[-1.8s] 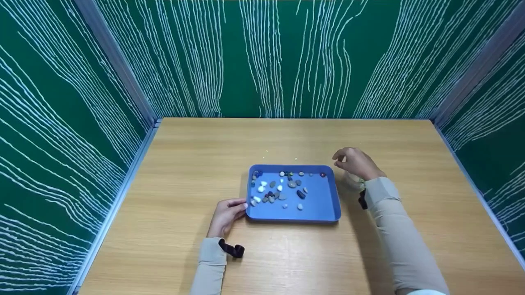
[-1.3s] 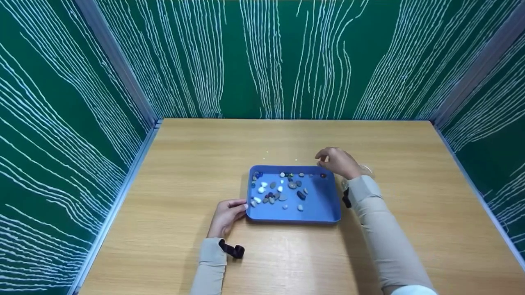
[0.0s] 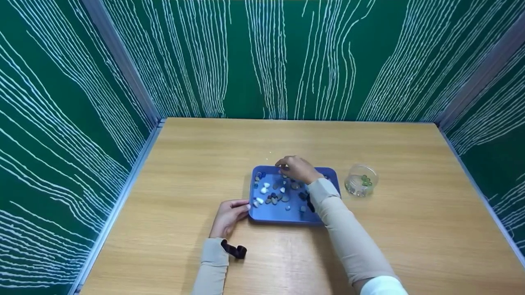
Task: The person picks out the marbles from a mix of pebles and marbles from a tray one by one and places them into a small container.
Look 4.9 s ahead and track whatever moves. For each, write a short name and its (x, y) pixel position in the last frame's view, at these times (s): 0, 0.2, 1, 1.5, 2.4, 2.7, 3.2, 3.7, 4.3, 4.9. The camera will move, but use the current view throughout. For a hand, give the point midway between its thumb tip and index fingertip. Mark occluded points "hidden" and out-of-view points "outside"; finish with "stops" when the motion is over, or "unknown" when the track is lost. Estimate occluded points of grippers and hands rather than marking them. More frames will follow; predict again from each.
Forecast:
clear glass marble: hidden hidden hidden hidden (270, 177) (270, 177) (273, 176) (278, 173) (288, 170) (308, 169)
right hand: (288, 168) (284, 169) (274, 173) (274, 174) (279, 179) (281, 179) (283, 176) (289, 172) (297, 170) (317, 167)

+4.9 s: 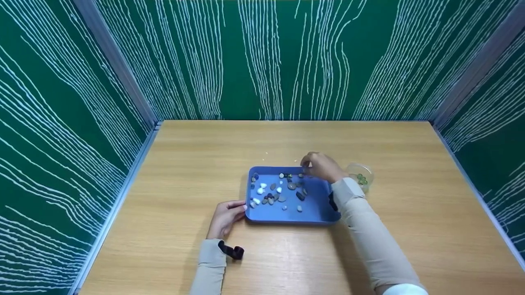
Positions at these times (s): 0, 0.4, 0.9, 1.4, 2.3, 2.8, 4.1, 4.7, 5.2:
clear glass marble: (304, 169) (317, 168) (333, 167) (346, 168) (353, 168) hidden hidden hidden hidden
right hand: (312, 167) (327, 165) (343, 166) (356, 167) (364, 167) (363, 168) (337, 161) (312, 161) (297, 164)

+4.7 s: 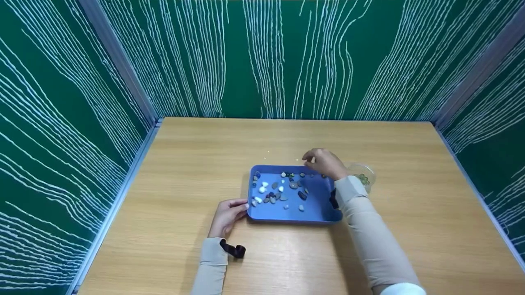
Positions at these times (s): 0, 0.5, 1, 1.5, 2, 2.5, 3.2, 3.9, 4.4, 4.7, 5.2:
dark blue marble: (258, 175) (258, 175) (258, 175) (258, 175) (258, 175) (258, 175) (259, 176) (266, 177) (271, 175) (275, 173) (287, 170)
right hand: (314, 161) (300, 163) (285, 167) (274, 171) (270, 172) (269, 174) (272, 175) (276, 178) (280, 175) (284, 172) (296, 168)

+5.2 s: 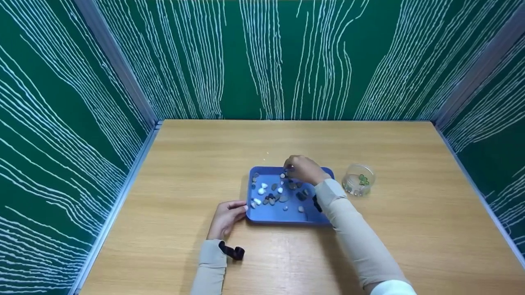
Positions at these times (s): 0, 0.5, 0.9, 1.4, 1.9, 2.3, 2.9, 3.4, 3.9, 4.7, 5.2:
dark blue marble: (286, 171) (302, 169) (314, 168) (331, 167) (349, 169) (357, 169) hidden hidden hidden hidden (356, 175)
right hand: (296, 169) (311, 168) (324, 167) (341, 167) (360, 169) (367, 169) (368, 167) (365, 168) (357, 166) (330, 162) (309, 166)

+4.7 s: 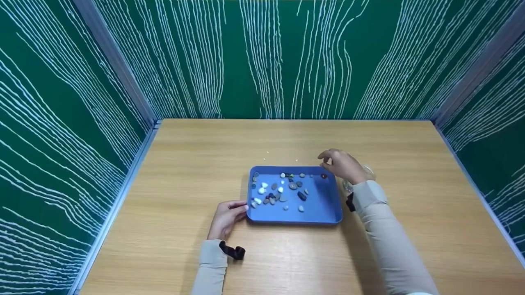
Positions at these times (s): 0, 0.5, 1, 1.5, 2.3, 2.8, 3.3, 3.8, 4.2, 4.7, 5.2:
greenish glass marble: (253, 186) (253, 186) (253, 186) (253, 186) (253, 186) (254, 187) (254, 187) (256, 186) (264, 181) (276, 176) (293, 172)
right hand: (330, 161) (309, 165) (293, 169) (278, 173) (266, 181) (264, 185) (264, 187) (267, 186) (273, 179) (285, 174) (303, 169)

